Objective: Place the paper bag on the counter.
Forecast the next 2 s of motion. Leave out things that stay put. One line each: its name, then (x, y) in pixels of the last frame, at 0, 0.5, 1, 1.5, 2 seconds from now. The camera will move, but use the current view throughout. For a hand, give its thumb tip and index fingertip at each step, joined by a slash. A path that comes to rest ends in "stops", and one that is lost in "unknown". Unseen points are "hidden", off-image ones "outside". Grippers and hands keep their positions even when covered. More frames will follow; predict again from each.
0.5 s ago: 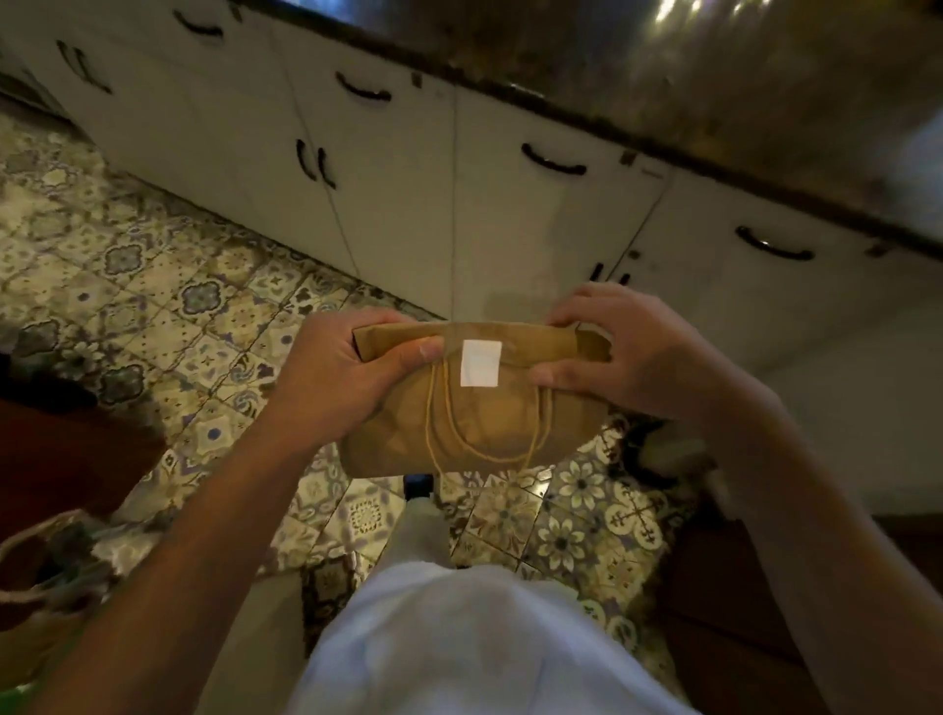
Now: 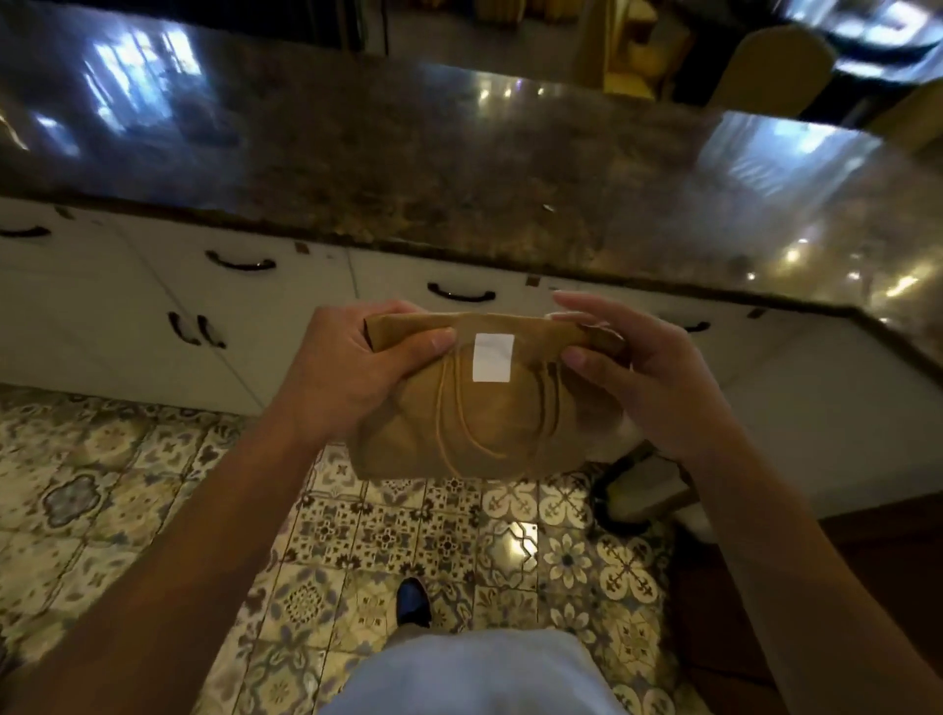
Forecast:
brown paper bag with white sticker: (486, 395) (547, 231) (608, 112) (579, 50) (555, 65)
left hand: (452, 336)/(448, 332) (479, 135)/(497, 102) (554, 11)/outside outside outside
right hand: (575, 354)/(559, 308) (637, 193)/(639, 152) (689, 56)/(687, 16) outside (607, 18)/outside

